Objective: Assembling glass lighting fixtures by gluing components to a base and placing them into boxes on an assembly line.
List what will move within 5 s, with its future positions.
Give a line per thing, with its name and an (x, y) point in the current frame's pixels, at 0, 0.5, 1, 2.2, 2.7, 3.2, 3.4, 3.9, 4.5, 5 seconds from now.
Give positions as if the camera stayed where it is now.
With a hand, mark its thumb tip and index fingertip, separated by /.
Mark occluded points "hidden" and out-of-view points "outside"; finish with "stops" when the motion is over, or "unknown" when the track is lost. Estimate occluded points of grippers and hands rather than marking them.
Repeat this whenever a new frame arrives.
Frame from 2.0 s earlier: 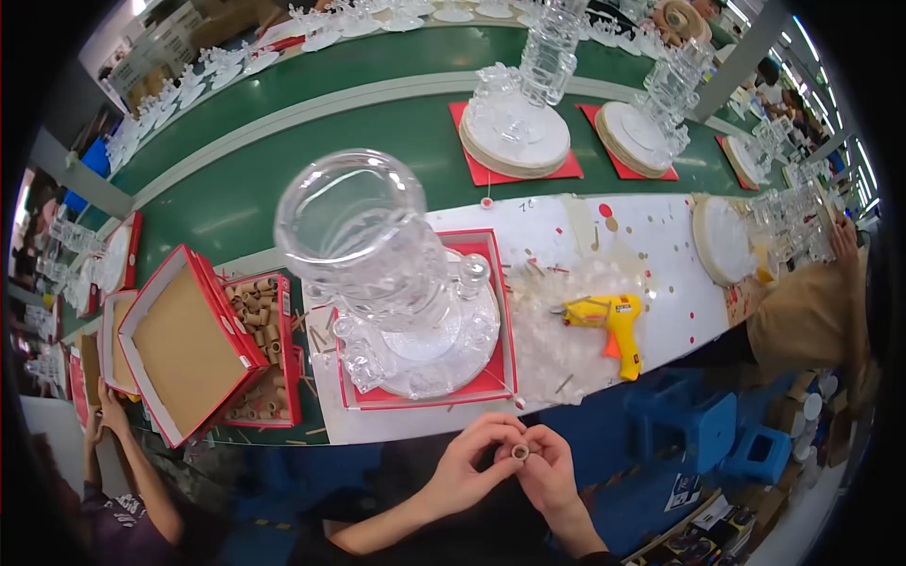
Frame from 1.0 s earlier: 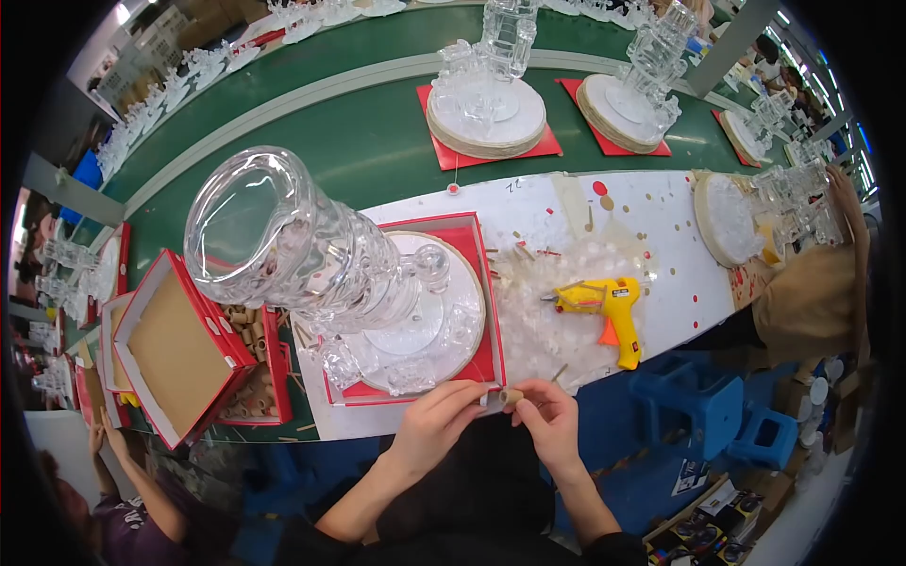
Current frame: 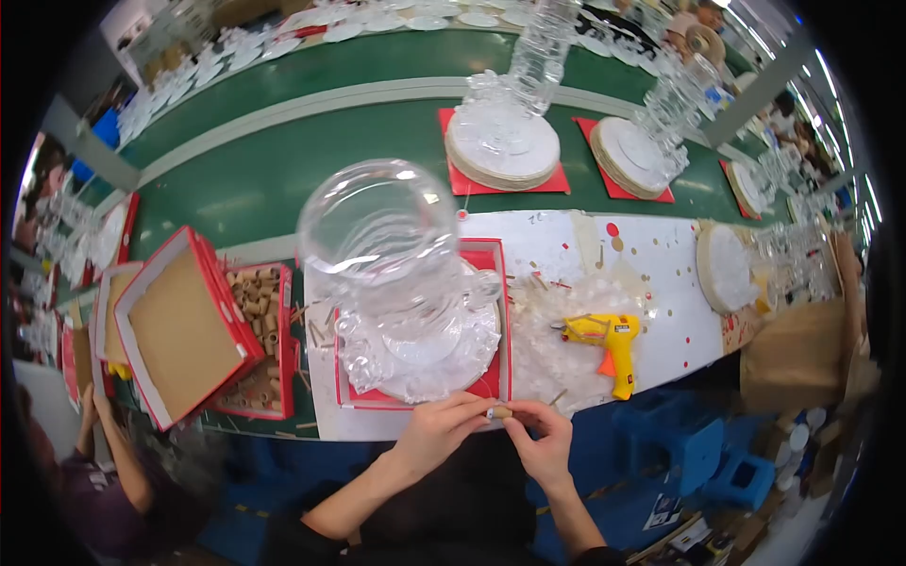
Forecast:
yellow hot glue gun: (609, 334) (609, 334) (611, 334) (588, 436) (590, 439) (590, 440) (590, 440) (584, 447) (610, 432) (602, 428)
right hand: (508, 423)/(509, 407) (561, 406)/(571, 388) (619, 373)/(618, 363) (577, 476)/(570, 446) (582, 478)/(575, 458) (581, 480)/(573, 463) (580, 482)/(573, 464) (570, 488)/(572, 460) (591, 472)/(595, 452) (583, 466)/(588, 438)

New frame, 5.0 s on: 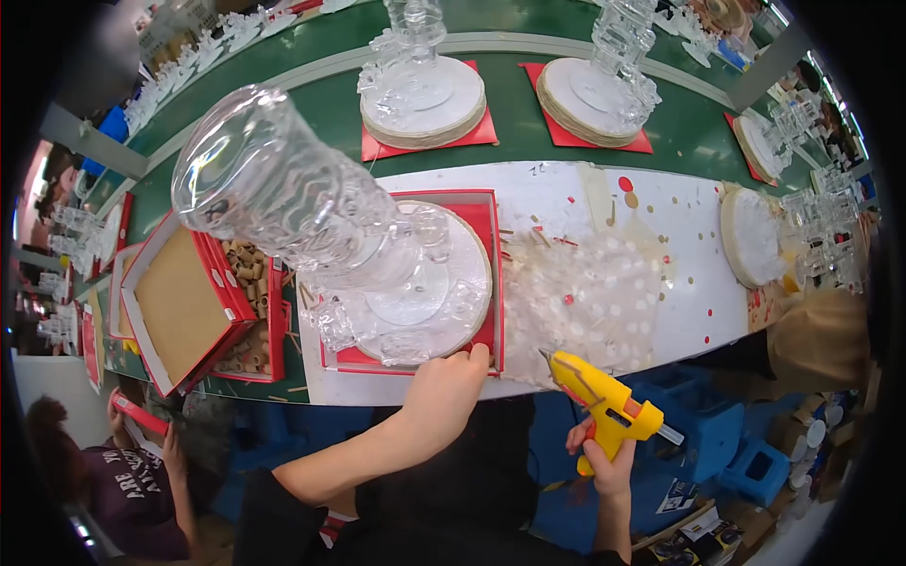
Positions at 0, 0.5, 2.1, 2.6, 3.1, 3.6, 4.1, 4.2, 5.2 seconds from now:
yellow hot glue gun: (606, 403) (615, 299) (604, 276) (644, 283) (631, 286) (694, 312) (473, 285) (460, 291) (580, 290)
clear glass fixture on round base: (361, 248) (361, 248) (189, 139) (143, 162) stops
shallow red cardboard box: (412, 287) (412, 287) (223, 160) (150, 190) stops
shallow red cardboard box: (180, 301) (180, 301) (180, 301) (180, 301) (186, 303) (422, 303) (447, 335) stops
left hand: (464, 379)/(470, 366) (457, 382)/(472, 360) (187, 78)/(161, 71) (213, 295)/(197, 268) (157, 406)/(152, 396) (323, 325)/(325, 316) (375, 327)/(389, 315) (376, 329)/(389, 317) unknown
right hand: (582, 444)/(590, 413) (587, 337)/(594, 312) (581, 310)/(586, 284) (633, 312)/(625, 290) (614, 309)/(615, 289) (657, 338)/(668, 305) (472, 333)/(478, 305) (464, 335)/(468, 311) (565, 322)/(573, 320)

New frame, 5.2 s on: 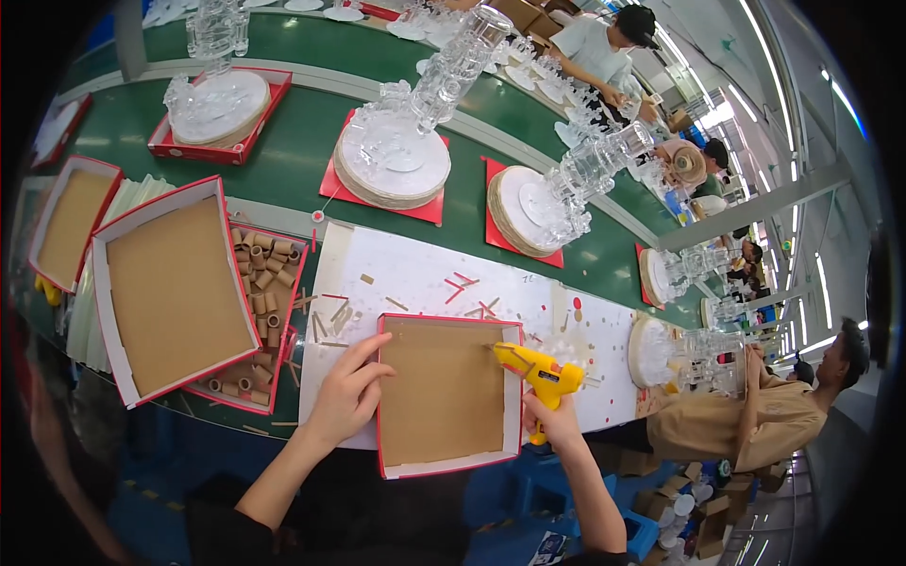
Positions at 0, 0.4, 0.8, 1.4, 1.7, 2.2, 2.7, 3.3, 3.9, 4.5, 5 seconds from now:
yellow hot glue gun: (544, 376) (522, 413) (512, 414) (483, 462) (479, 463) (533, 458) (581, 393) (587, 363) stops
clear glass fixture on round base: (408, 132) (408, 132) (408, 132) (408, 132) (408, 132) (408, 132) (408, 132) (371, 102) (493, 274) (472, 375) (467, 341)
shallow red cardboard box: (444, 394) (446, 395) (444, 396) (450, 394) (442, 396) (448, 397) (477, 381) (477, 381) (477, 381) (477, 381) (472, 390)
right hand: (525, 397)/(529, 396) (509, 444)/(510, 431) (494, 443)/(499, 434) (470, 493)/(470, 480) (473, 492)/(476, 477) (519, 486)/(525, 475) (583, 401)/(569, 392) (511, 403)/(510, 393) (502, 374)/(495, 373) (497, 380)/(492, 377) (472, 409)/(493, 381)

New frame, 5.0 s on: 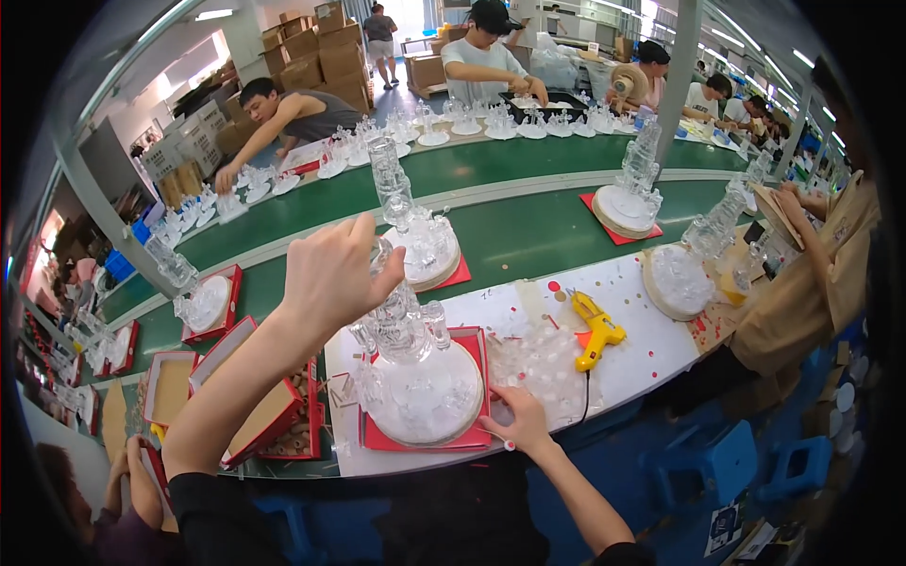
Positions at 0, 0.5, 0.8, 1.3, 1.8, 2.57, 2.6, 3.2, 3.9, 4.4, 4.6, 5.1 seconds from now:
yellow hot glue gun: (599, 328) (599, 328) (599, 328) (599, 328) (599, 328) (599, 328) (599, 328) (599, 328) (591, 324) (623, 320) (635, 326) (515, 441)
clear glass fixture on round base: (412, 361) (407, 359) (434, 363) (467, 371) (464, 370) (420, 378) (416, 380) (421, 421) (383, 352) stops
shallow red cardboard box: (425, 393) (423, 387) (421, 396) (425, 398) (418, 395) (374, 400) (370, 402) (369, 443) (416, 389) stops
small brown cardboard tube: hidden hidden hidden hidden hidden hidden hidden hidden hidden (388, 462) (396, 456) (397, 439)
left hand: (397, 254)/(359, 251) (344, 301)/(360, 298) (411, 356)/(417, 343) (426, 368)/(415, 357) (401, 462)/(395, 449) (413, 469)/(414, 452) (410, 469)/(412, 452) (369, 466)/(412, 456) (305, 447)/(303, 432) (390, 470)/(387, 453) (391, 461)/(391, 444) (389, 439)/(401, 431)
right hand: (483, 417)/(493, 387) (491, 390)/(501, 363) (452, 362)/(450, 347) (461, 366)/(454, 346) (512, 446)/(500, 426) (427, 349)/(445, 273) (414, 359)/(433, 282) (412, 400)/(444, 293) (574, 357)/(594, 343) (612, 342)/(625, 344) (617, 364)/(625, 344) (505, 476)/(500, 438)

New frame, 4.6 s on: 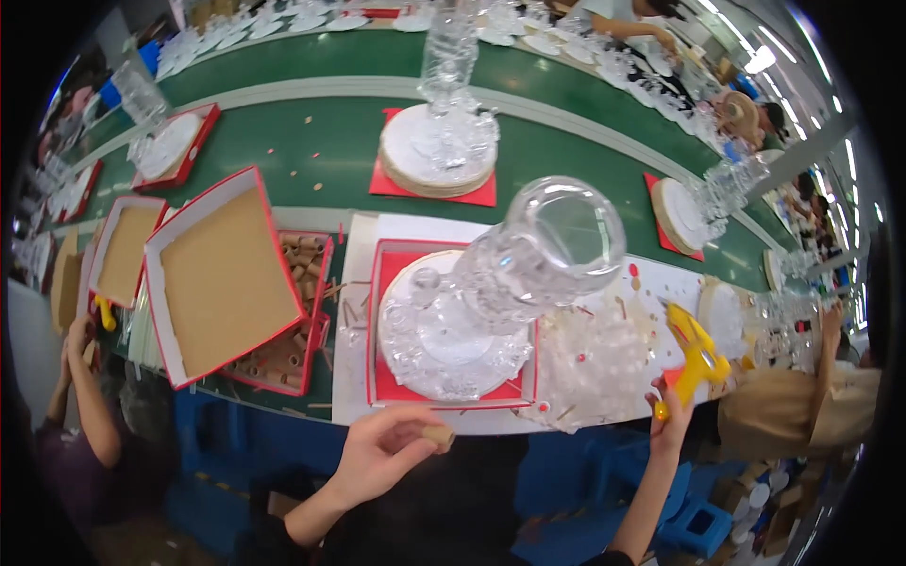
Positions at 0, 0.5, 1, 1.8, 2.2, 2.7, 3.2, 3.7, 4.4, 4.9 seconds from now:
yellow hot glue gun: (697, 357) (595, 458) (576, 461) (578, 455) (578, 457) (571, 463) (622, 361) stops
small brown cardboard tube: (439, 437) (457, 424) (457, 432) (457, 437) (455, 437) (453, 437) (463, 428) (546, 450) (538, 413) (521, 423)
left hand: (429, 442)/(436, 420) (450, 427)/(459, 409) (452, 438)/(461, 416) (455, 448)/(457, 421) unknown
right hand: (670, 387)/(678, 367) (572, 496)/(568, 442) (555, 496)/(555, 465) (555, 491)/(558, 454) (553, 494)/(556, 461) (550, 498)/(554, 466) (623, 383)/(612, 385) (548, 453)/(547, 441) (550, 414)/(539, 407) (528, 423)/(524, 413)

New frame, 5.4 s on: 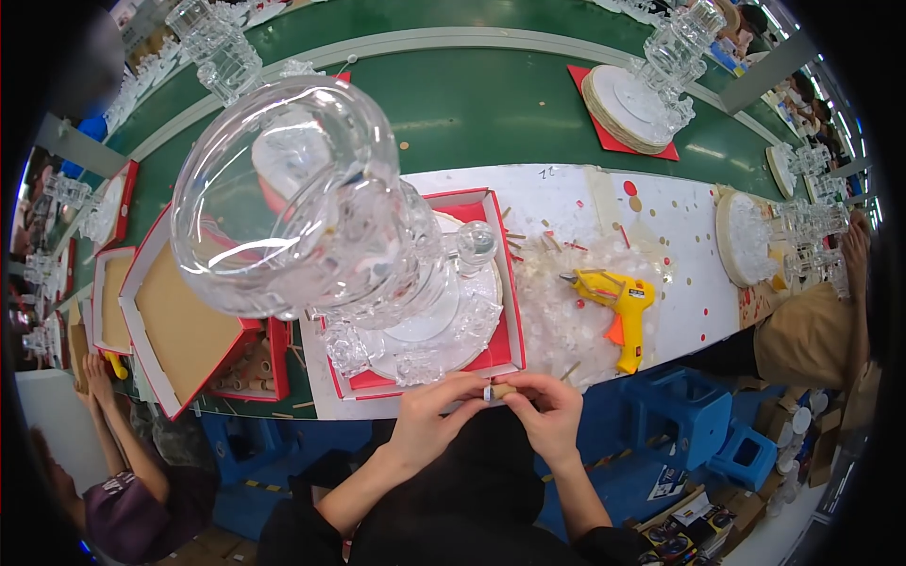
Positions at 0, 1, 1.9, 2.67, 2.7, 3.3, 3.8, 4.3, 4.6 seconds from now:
yellow hot glue gun: (620, 297) (620, 297) (621, 400) (594, 402) (594, 402) (594, 408) (591, 410) (616, 412) (621, 413)
small brown cardboard tube: (503, 391) (501, 393) (495, 382) (489, 382) (489, 382) (490, 382) (491, 381) (495, 363) (505, 358)
left hand: (479, 403)/(483, 381) (480, 402)/(482, 382) (479, 392)/(485, 371) (470, 389)/(474, 372) (470, 389)/(474, 372) (470, 389)/(474, 373) (470, 390)/(474, 373) (485, 377)/(479, 365) (479, 379)/(489, 366)
right hand: (506, 395)/(506, 378) (504, 401)/(510, 383) (613, 443)/(603, 389) (584, 443)/(578, 407) (584, 442)/(578, 406) (585, 448)/(579, 411) (583, 448)/(577, 412) (595, 451)/(599, 419) (602, 445)/(605, 418)

